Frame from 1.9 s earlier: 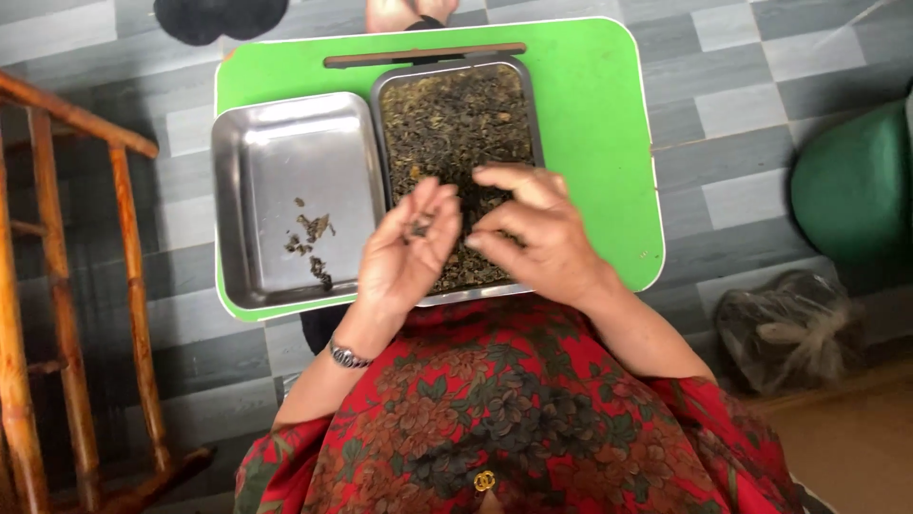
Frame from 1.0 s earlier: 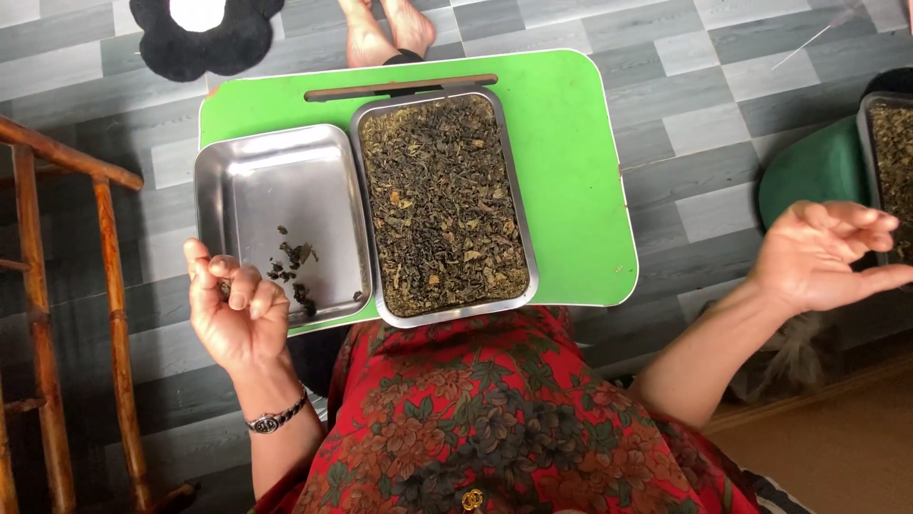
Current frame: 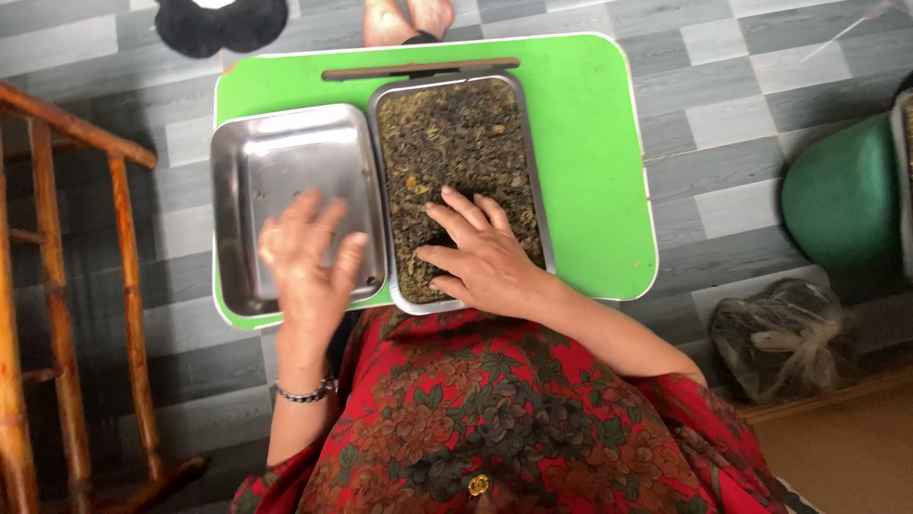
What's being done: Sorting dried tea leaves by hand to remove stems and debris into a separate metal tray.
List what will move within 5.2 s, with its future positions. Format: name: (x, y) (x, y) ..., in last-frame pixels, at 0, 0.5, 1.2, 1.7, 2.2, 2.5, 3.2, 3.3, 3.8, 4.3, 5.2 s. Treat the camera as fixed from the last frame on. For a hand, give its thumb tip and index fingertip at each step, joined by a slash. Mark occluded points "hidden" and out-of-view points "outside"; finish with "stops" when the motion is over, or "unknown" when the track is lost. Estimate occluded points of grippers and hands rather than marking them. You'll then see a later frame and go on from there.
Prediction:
left hand: (365, 236)/(346, 208) (415, 312)/(398, 296) (403, 318)/(403, 290) (402, 315)/(407, 303) (400, 323)/(405, 306) (404, 298)/(404, 281) (446, 274)/(445, 254) (437, 269)/(436, 251) (446, 267)/(440, 249) (442, 247)/(441, 240) (391, 209)/(401, 187)
right hand: (440, 281)/(428, 255) (465, 252)/(461, 240) (875, 176)/(880, 169) (830, 171)/(847, 155) (436, 295)/(423, 266) (467, 259)/(459, 236) (499, 246)/(499, 238) (501, 248)/(500, 247) (468, 262)/(465, 235) (468, 236)/(478, 237) (508, 192)/(479, 199)

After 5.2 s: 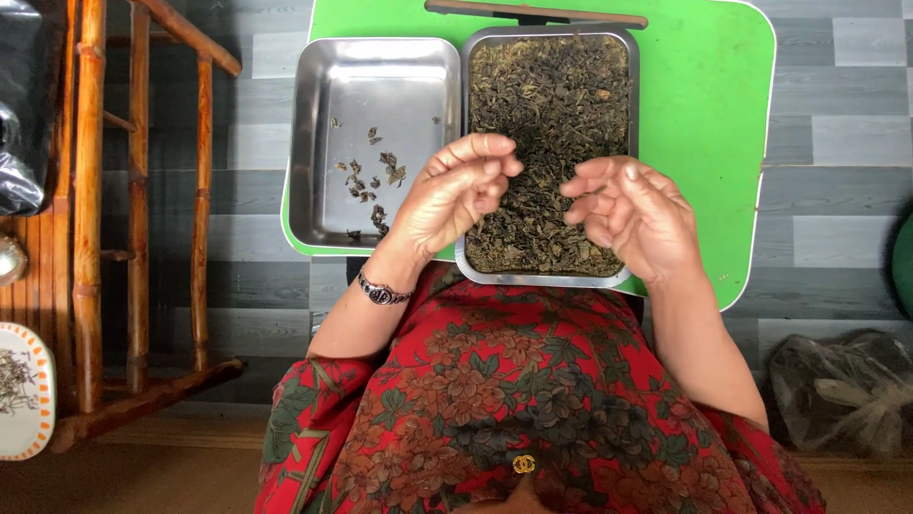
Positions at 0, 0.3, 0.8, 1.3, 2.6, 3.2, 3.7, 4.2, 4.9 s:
left hand: (493, 165)/(509, 142) (512, 174)/(522, 166) (524, 215)/(531, 205) (512, 190)/(524, 190) (351, 152)/(361, 150) (456, 181)/(462, 187) (512, 209)/(516, 202) (505, 176)/(509, 178) (507, 220)/(510, 204)
right hand: (627, 169)/(591, 171) (609, 190)/(598, 183) (610, 195)/(594, 190) (553, 208)/(545, 206) (414, 165)/(405, 177) (524, 199)/(535, 192) (563, 216)/(564, 204) (534, 224)/(534, 219) (563, 193)/(564, 197)

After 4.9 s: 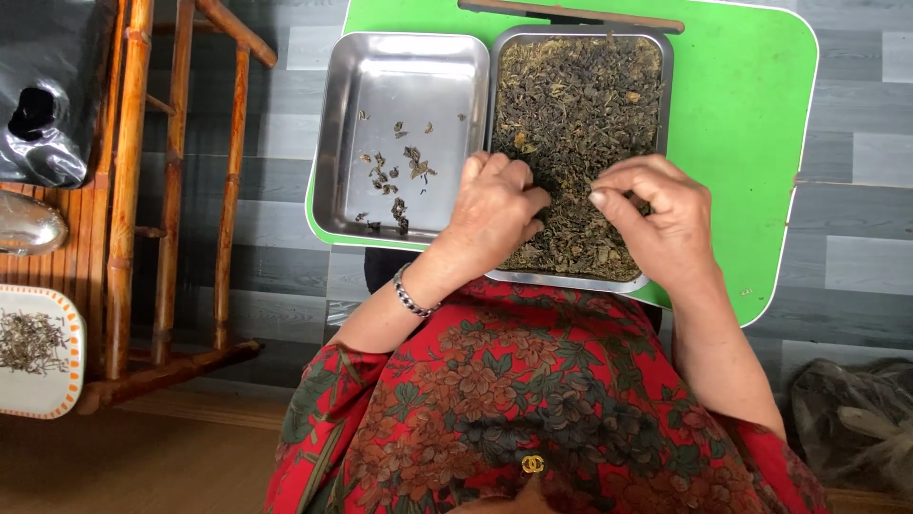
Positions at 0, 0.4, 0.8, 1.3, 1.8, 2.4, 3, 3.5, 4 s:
left hand: (535, 219)/(539, 203) (543, 211)/(545, 209) (527, 187)/(532, 183) (497, 183)/(521, 175) (484, 197)/(488, 191) (492, 209)/(495, 205) (277, 133)/(277, 147) (314, 156)/(335, 166) (325, 158)/(334, 175)
right hand: (596, 194)/(596, 198) (613, 201)/(597, 197) (554, 238)/(548, 232) (579, 219)/(568, 217) (616, 191)/(613, 178) (575, 205)/(565, 194) (721, 180)/(729, 178) (809, 189)/(789, 217) outside

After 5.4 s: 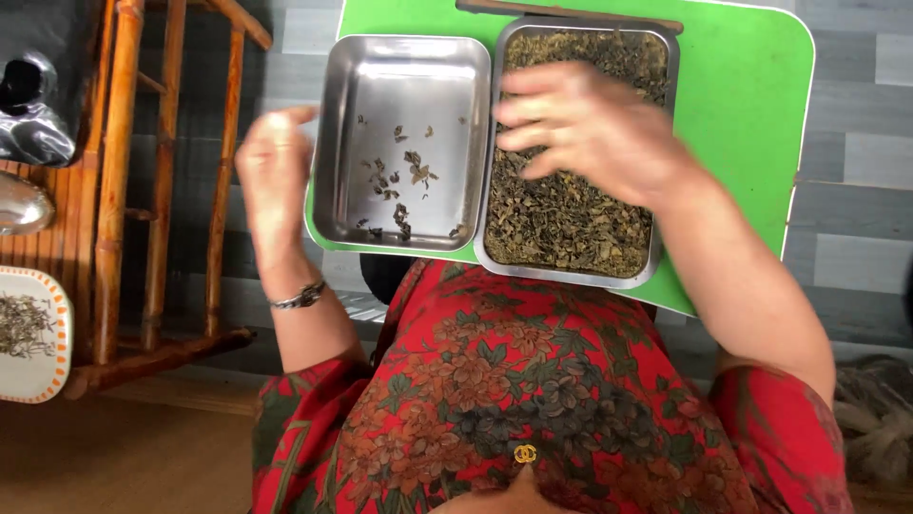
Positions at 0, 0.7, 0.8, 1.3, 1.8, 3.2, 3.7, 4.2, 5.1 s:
left hand: (291, 118)/(308, 110) (538, 218)/(546, 195) (535, 218)/(544, 193) (560, 219)/(564, 207) (556, 199)/(554, 195) (558, 193)/(561, 202) (532, 176)/(539, 175) (539, 218)/(550, 208) (577, 223)/(587, 216)
right hand: (578, 85)/(522, 81) (564, 217)/(567, 198) (567, 210)/(571, 201) (597, 196)/(611, 198) (641, 199)/(647, 190) (596, 225)/(593, 221) (577, 241)/(574, 220) (599, 220)/(600, 218) (657, 177)/(641, 189)

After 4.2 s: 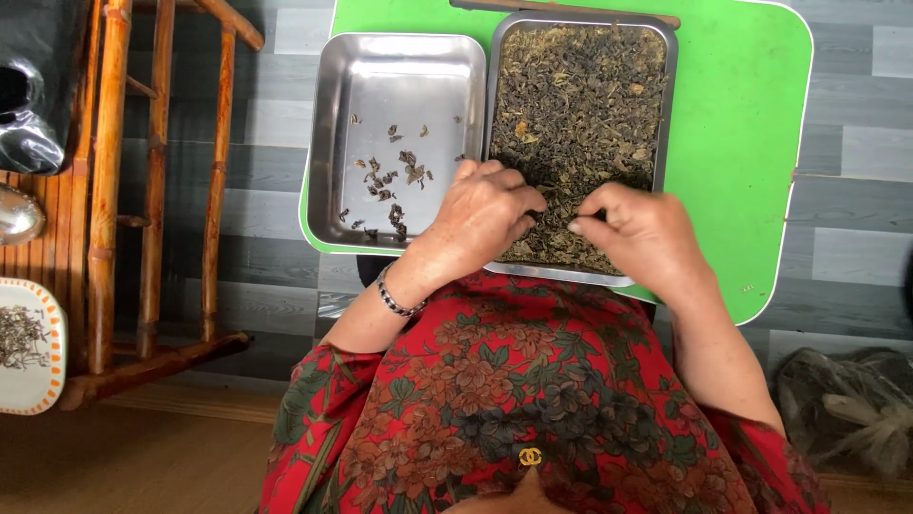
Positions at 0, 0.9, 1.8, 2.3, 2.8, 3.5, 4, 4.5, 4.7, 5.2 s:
left hand: (527, 219)/(537, 209) (565, 223)/(575, 215) (555, 205)/(566, 210) (559, 212)/(571, 211) (552, 200)/(568, 196) (542, 194)/(549, 185) (532, 229)/(540, 198) (548, 223)/(551, 210) (558, 222)/(566, 208) (594, 210)/(605, 157)
right hand: (587, 219)/(587, 217) (644, 176)/(628, 188) (644, 193)/(651, 187) (622, 206)/(620, 194) (598, 222)/(590, 210) (575, 228)/(570, 232) (583, 226)/(580, 234) (599, 209)/(595, 220) (604, 199)/(602, 218) (613, 186)/(612, 200)

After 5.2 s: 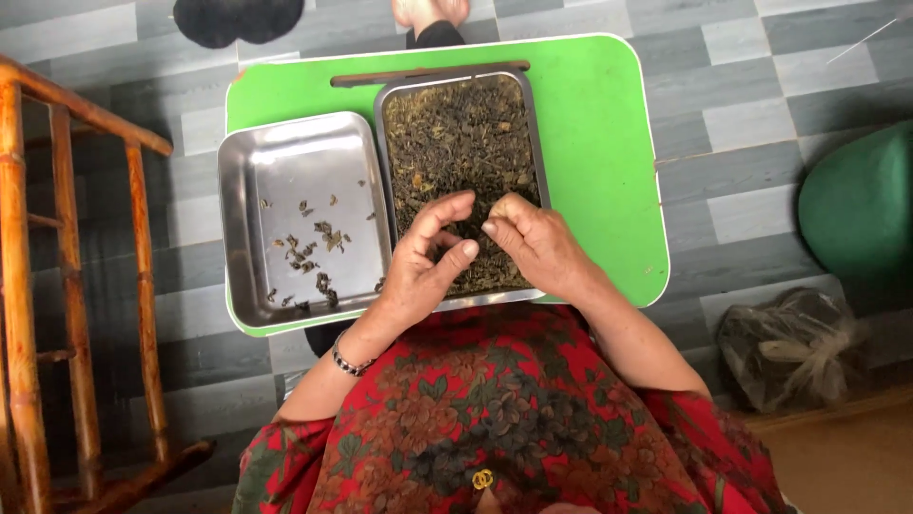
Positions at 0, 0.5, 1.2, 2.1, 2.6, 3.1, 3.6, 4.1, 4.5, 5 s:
left hand: (478, 244)/(474, 198) (478, 241)/(482, 233) (473, 239)/(479, 239) (440, 256)/(443, 245) (438, 260)/(440, 238) (443, 262)/(444, 242) (448, 282)/(452, 272) (416, 264)/(411, 245) (262, 240)/(253, 226) (299, 245)/(285, 225)
right hand: (493, 219)/(497, 231) (488, 231)/(493, 248) (490, 234)/(482, 248) (504, 260)/(495, 258) (492, 252)/(491, 256) (491, 267)/(485, 252) (498, 251)/(488, 248) (481, 219)/(468, 228) (345, 228)/(334, 232) (393, 251)/(399, 245)

